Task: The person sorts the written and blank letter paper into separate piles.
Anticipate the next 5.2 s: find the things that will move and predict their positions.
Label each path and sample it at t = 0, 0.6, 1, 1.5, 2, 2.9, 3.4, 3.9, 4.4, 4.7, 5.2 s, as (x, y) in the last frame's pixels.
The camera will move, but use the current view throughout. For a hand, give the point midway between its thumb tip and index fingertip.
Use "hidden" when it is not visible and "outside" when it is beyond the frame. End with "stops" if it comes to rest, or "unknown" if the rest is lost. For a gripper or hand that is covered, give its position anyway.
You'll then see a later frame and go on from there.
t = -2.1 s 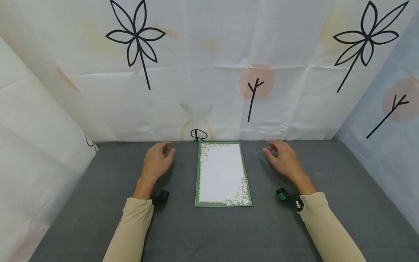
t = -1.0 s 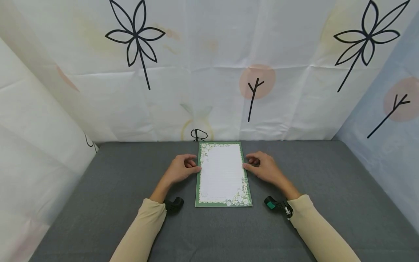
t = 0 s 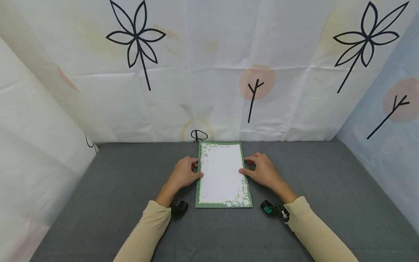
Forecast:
green-bordered letter paper: (222, 173) (223, 172) (223, 171) (224, 166) (222, 160) (193, 160) (173, 162) (164, 166) (164, 172) stops
left hand: (200, 168) (201, 163) (200, 164) (198, 161) (196, 155) (165, 155) (145, 156) (139, 160) (138, 164) (138, 167) (138, 170)
right hand: (242, 167) (242, 168) (243, 166) (246, 159) (246, 153) (217, 154) (197, 153) (186, 159) (185, 166) stops

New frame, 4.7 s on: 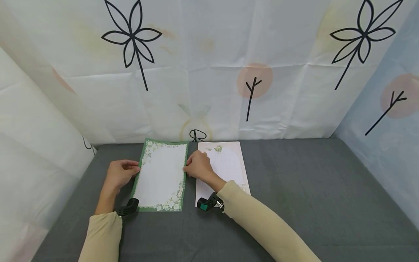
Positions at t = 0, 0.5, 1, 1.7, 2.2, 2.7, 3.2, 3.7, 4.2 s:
left hand: (136, 168) (136, 171) (137, 169) (170, 158) (192, 156) (200, 161) (199, 163) (199, 167) (199, 169)
right hand: (183, 169) (183, 169) (186, 162) (211, 159) (239, 157) (247, 157) (247, 160) (247, 164) (245, 166)

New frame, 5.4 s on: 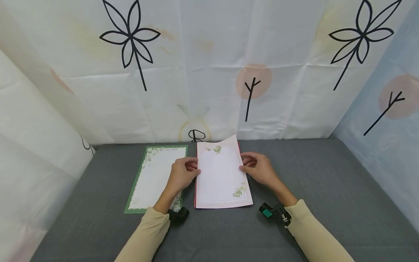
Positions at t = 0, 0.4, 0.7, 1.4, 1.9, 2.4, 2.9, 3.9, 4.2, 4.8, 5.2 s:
pale floral letter paper: (220, 173) (221, 170) (222, 162) (234, 158) (256, 152) (277, 157) (281, 165) (279, 170) stops
left hand: (198, 167) (196, 165) (196, 163) (208, 160) (229, 153) (251, 158) (256, 163) (252, 169) (254, 169) (252, 165) (231, 161)
right hand: (240, 163) (242, 160) (245, 159) (259, 156) (281, 151) (299, 155) (304, 162) (302, 169) (302, 168) (295, 161) (282, 158)

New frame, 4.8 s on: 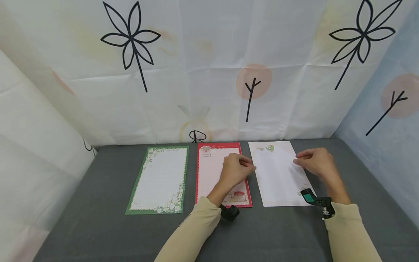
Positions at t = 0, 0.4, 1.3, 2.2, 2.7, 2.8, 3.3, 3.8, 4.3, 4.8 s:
left hand: (252, 166) (232, 162) (197, 159) (196, 168) (199, 170) (199, 170) (199, 170) (199, 168) (197, 166) (192, 163)
right hand: (296, 161) (283, 159) (245, 160) (241, 168) (242, 168) (242, 168) (242, 168) (242, 167) (241, 162) (241, 158)

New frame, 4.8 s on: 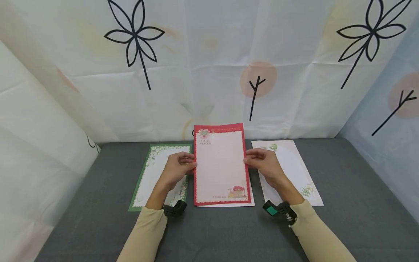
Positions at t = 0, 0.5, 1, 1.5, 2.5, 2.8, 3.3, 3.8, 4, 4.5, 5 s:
red-bordered letter paper: (221, 164) (211, 159) (186, 158) (167, 165) (166, 172) stops
left hand: (194, 162) (184, 158) (160, 158) (140, 163) (140, 171) (140, 171) (142, 162) (154, 149) (162, 149) (185, 153) (197, 160)
right hand: (245, 157) (236, 154) (210, 153) (190, 160) (188, 168) (187, 169) (194, 164) (209, 156) (219, 154) (239, 156) (243, 158)

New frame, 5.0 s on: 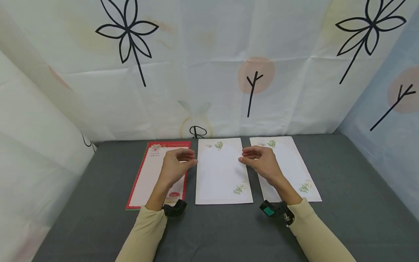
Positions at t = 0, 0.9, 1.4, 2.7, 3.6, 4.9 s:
pale floral letter paper: (222, 170) (222, 170) (221, 170) (229, 163) (263, 157) (279, 166)
left hand: (194, 158) (200, 168) (199, 168) (203, 160) (237, 156) (256, 162)
right hand: (241, 156) (241, 165) (242, 164) (252, 156) (286, 150) (302, 161)

